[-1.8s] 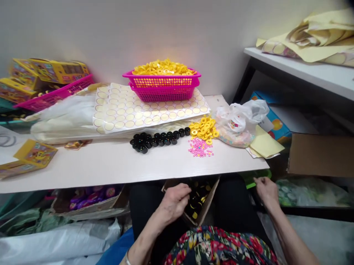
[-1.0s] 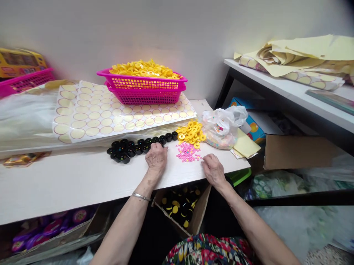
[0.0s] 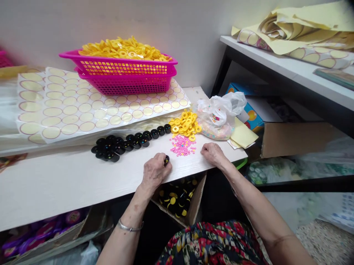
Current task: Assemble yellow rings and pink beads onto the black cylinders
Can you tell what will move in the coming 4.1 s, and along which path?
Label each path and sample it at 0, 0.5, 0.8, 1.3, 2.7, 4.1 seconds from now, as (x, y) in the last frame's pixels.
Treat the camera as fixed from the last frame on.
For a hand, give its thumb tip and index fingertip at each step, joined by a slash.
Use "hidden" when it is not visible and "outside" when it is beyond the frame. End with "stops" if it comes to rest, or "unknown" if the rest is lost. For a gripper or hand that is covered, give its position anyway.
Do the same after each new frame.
left hand: (166, 162)/(165, 162) (174, 163)/(170, 158) (171, 163)/(172, 160) (172, 163)/(172, 160) (171, 163)/(170, 161) (174, 163)/(171, 158)
right hand: (203, 151)/(202, 154) (203, 153)/(202, 156) (174, 155)/(173, 158) (171, 157)/(169, 161) (186, 127)/(184, 128) (194, 148)/(194, 151)

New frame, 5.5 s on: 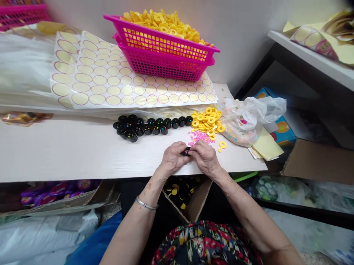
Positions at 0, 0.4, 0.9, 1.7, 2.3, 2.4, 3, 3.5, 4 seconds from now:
yellow ring with stem: (222, 146) (222, 146) (222, 146) (222, 146) (222, 146) (222, 146) (223, 145) (214, 146) (191, 160)
left hand: (191, 157)/(189, 155) (189, 156)/(189, 155) (190, 157)/(190, 154) (189, 156)/(191, 153) (190, 156)/(190, 153) (191, 156)/(190, 152) (189, 159)/(189, 150) (177, 150)/(176, 147) (193, 158)/(190, 156)

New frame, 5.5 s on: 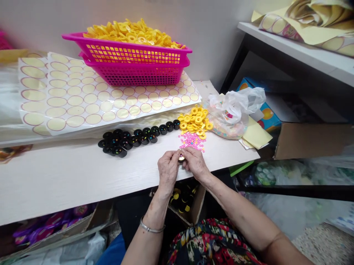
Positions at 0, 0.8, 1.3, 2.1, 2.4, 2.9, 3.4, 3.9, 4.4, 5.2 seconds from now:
black cylinder with yellow base: (181, 160) (181, 163) (182, 159) (183, 170) (192, 188) (203, 198) (202, 216) (202, 215) (201, 213) (200, 210)
yellow ring with stem: (181, 158) (181, 161) (184, 156) (187, 171) (197, 192) hidden hidden hidden hidden hidden
left hand: (181, 151)/(181, 154) (180, 149)/(178, 159) (181, 149)/(177, 159) (191, 177)/(187, 167) (199, 191)/(197, 183) (210, 203)/(208, 200) (205, 221)/(208, 219) (208, 222)/(207, 217) (205, 224)/(208, 226) (208, 220)/(198, 200)
right hand: (181, 149)/(180, 156) (180, 150)/(181, 157) (177, 157)/(179, 158) (184, 173)/(184, 169) (206, 201)/(193, 175) (205, 215)/(193, 192) (202, 237)/(195, 216) (202, 234)/(192, 211) (204, 243)/(196, 225) (201, 233)/(197, 202)

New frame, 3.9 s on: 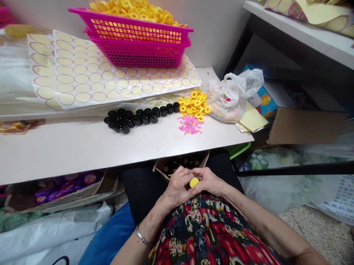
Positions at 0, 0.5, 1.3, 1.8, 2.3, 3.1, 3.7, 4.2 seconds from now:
black cylinder with yellow base: (194, 182) (193, 180) (192, 177) (189, 176) (193, 177) (192, 178) (190, 174) (191, 171)
left hand: (198, 186)/(198, 183) (196, 189)/(199, 191) (198, 184)/(191, 170) (196, 182)/(190, 174) (198, 181)/(194, 167) (198, 184)/(195, 168) (193, 180)/(191, 174) (189, 176)/(192, 168)
right hand: (192, 193)/(185, 178) (194, 201)/(188, 189) (192, 192)/(190, 170) (188, 187)/(187, 173) (196, 188)/(191, 166) (192, 188)/(188, 170) (189, 188)/(187, 168) (192, 177)/(189, 169)

